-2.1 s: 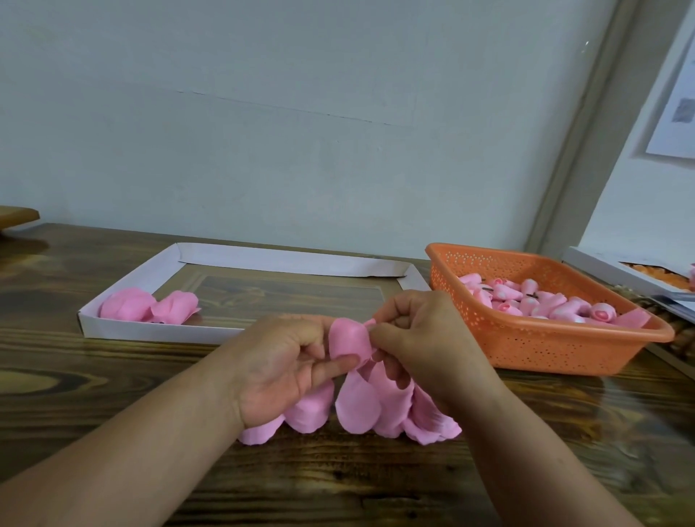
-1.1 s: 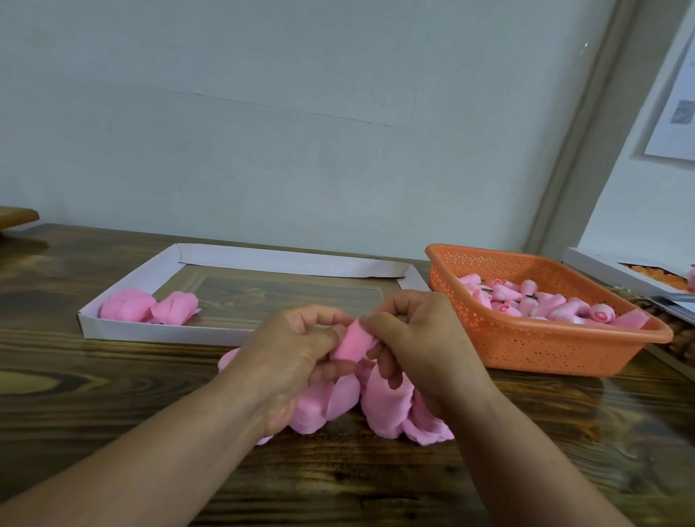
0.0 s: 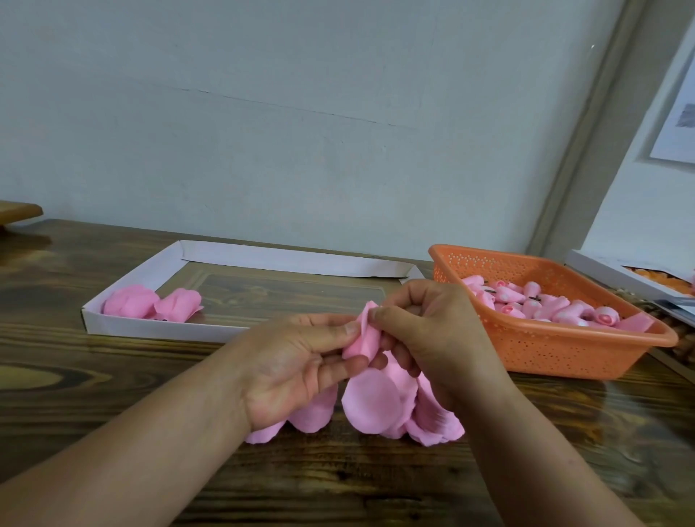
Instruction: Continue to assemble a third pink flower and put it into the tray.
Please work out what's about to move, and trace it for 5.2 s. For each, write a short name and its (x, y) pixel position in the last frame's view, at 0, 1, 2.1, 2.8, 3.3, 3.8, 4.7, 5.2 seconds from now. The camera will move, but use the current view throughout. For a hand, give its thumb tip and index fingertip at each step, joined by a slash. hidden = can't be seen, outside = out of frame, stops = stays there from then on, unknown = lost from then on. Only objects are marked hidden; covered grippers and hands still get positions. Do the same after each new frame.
pink flower bud on a short stem: (365, 335) (340, 311) (365, 326) (364, 320) (363, 306) (359, 310) stops
left hand: (364, 331)/(389, 332) (343, 320)/(354, 315) (358, 347)/(386, 343) (357, 320)/(382, 325) (351, 309)/(375, 318) (353, 314)/(382, 315) (355, 316)/(382, 319) (360, 313)/(379, 306)
right hand: (367, 308)/(380, 322) (362, 371)/(327, 333) (351, 339)/(365, 335) (362, 317)/(376, 330) (376, 324)/(362, 316) (372, 302)/(373, 324) (371, 320)/(366, 309) (373, 311)/(368, 323)

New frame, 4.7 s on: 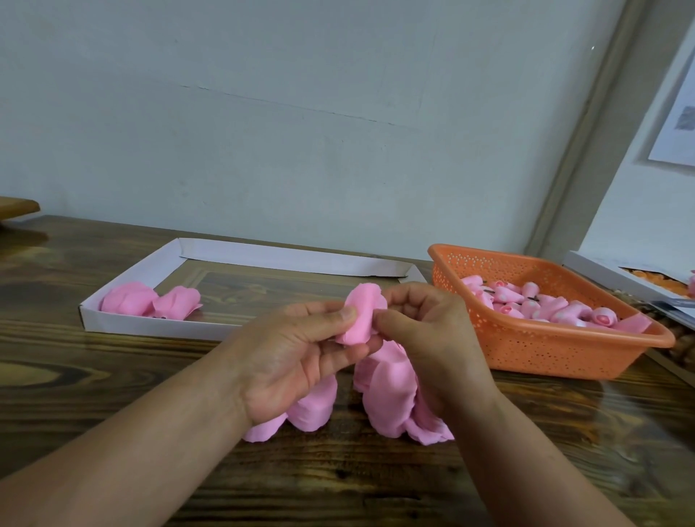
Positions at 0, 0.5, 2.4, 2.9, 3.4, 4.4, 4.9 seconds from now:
pink flower bud on a short stem: (362, 313) (359, 312) (302, 312) (319, 315) (336, 318) (440, 298) (448, 313)
right hand: (372, 320)/(366, 308) (373, 310)/(369, 322) (324, 331)/(324, 335) (316, 335)/(320, 320) (329, 361)/(314, 293) (448, 281)/(443, 284) (454, 296)/(450, 296)

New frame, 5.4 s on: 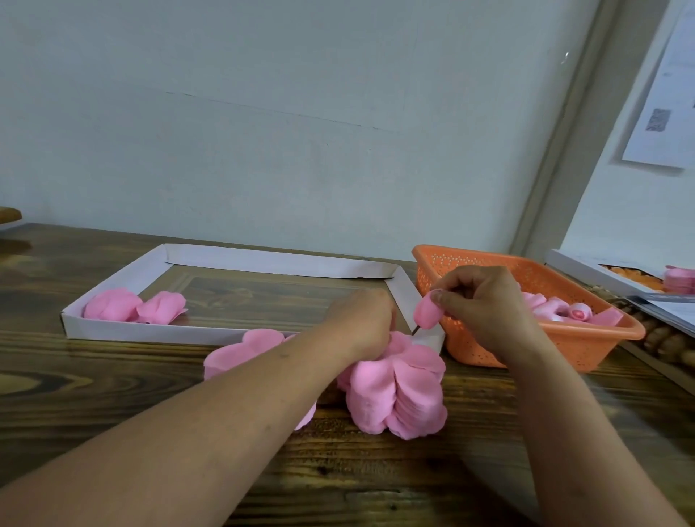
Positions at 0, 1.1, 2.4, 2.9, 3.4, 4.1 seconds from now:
pink flower bud on a short stem: (428, 311) (425, 292) (417, 283) (396, 297) (380, 305) (380, 308)
pink five-lobed petal sheet: (395, 361) (378, 319) (389, 308) (382, 316) (375, 323) (378, 329)
left hand: (382, 327)/(388, 325) (372, 278)/(371, 295) (377, 291)/(386, 289) (368, 293)/(377, 298) (372, 292)/(373, 299) (369, 261)/(387, 295)
right hand: (434, 295)/(430, 296) (435, 278)/(432, 279) (432, 272)/(424, 279) (407, 288)/(398, 289) (391, 295)/(386, 299) (391, 297)/(383, 297)

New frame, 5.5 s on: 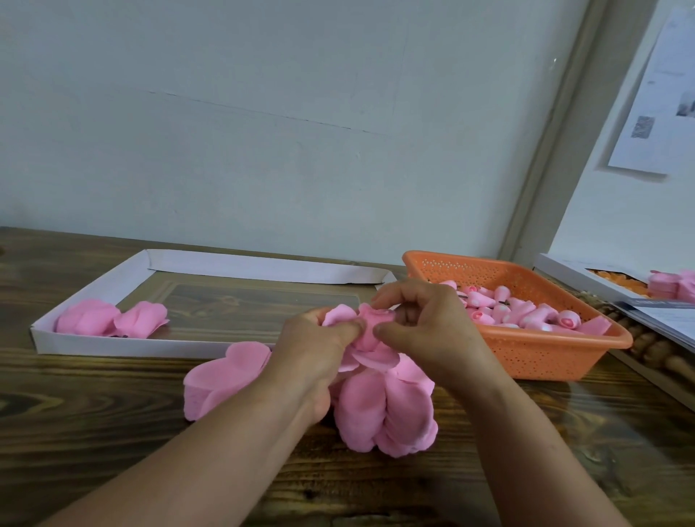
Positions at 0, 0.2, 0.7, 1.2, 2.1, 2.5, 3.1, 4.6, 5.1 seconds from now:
pink flower bud on a short stem: (371, 329) (370, 329) (367, 333) (369, 335) (373, 337) (389, 317) (367, 338) (372, 347) (374, 334)
pink five-lobed petal sheet: (364, 344) (365, 343) (367, 349) (377, 359) (372, 357) (372, 338) (376, 358) (375, 362) (376, 354)
left hand: (363, 325)/(366, 321) (366, 330)/(367, 322) (355, 314)/(366, 325) (367, 301)/(394, 334) (377, 340)/(379, 338) (379, 342)/(399, 340) (351, 313)/(379, 338) (355, 270)/(385, 309) (379, 343)/(389, 332)
right hand: (375, 326)/(371, 316) (379, 321)/(379, 316) (384, 322)/(378, 323) (378, 323)/(373, 322) (380, 326)/(378, 323) (413, 308)/(404, 305) (371, 326)/(371, 328) (370, 330)/(366, 329) (379, 325)/(381, 319)

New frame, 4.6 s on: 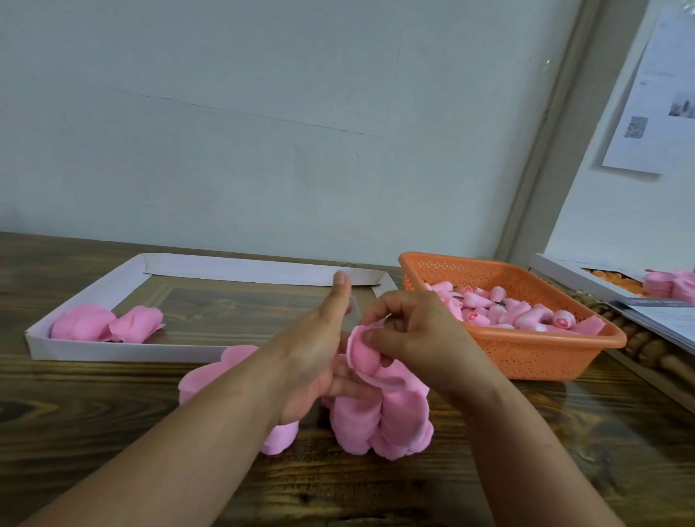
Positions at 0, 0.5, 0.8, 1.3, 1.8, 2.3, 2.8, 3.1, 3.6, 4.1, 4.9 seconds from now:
pink flower bud on a short stem: (367, 350) (369, 337) (375, 339) (377, 347) (393, 317) (389, 324) (392, 325) (391, 330) (391, 336) (393, 342) (392, 346)
pink five-lobed petal sheet: (370, 365) (371, 356) (373, 358) (371, 363) (388, 336) (389, 339) (388, 341) (388, 345) (389, 349) (392, 354) (393, 358)
left hand: (349, 273)/(379, 312) (374, 345)/(384, 335) (376, 349)/(385, 340) (377, 352)/(385, 350) (357, 344)/(385, 332) (377, 345)/(379, 319) (365, 351)/(384, 327) (368, 353)/(391, 327) (377, 357)/(393, 326) (383, 362)/(385, 346) (391, 356)/(424, 301)
right hand: (365, 333)/(361, 332) (374, 327)/(376, 321) (381, 338)/(375, 323) (378, 346)/(368, 331) (398, 311)/(397, 306) (390, 317)/(391, 314) (389, 317)/(384, 307) (385, 316)/(384, 315) (388, 317)/(391, 320) (391, 320)/(394, 325) (389, 323)/(394, 324)

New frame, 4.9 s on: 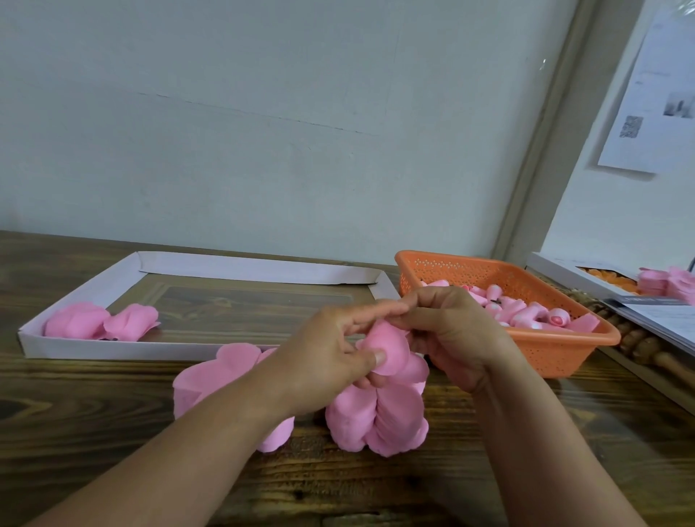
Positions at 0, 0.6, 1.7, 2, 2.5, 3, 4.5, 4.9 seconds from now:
pink flower bud on a short stem: (388, 343) (388, 346) (394, 344) (378, 344) (376, 340) (376, 330) (386, 353) (385, 354)
pink five-lobed petal sheet: (389, 355) (389, 356) (394, 367) (377, 371) (372, 367) (369, 359) (387, 381) (387, 380)
left hand: (386, 353)/(419, 298) (390, 350)/(428, 301) (386, 342)/(396, 347) (370, 313)/(379, 322) (362, 311)/(370, 315) (372, 301)/(352, 309) (383, 325)/(378, 335) (381, 328)/(381, 336)
right hand: (385, 321)/(389, 321) (386, 325)/(384, 324) (385, 325)/(387, 326) (378, 326)/(379, 329) (376, 321)/(375, 323) (381, 313)/(380, 318) (382, 332)/(382, 330) (377, 331)/(375, 328)

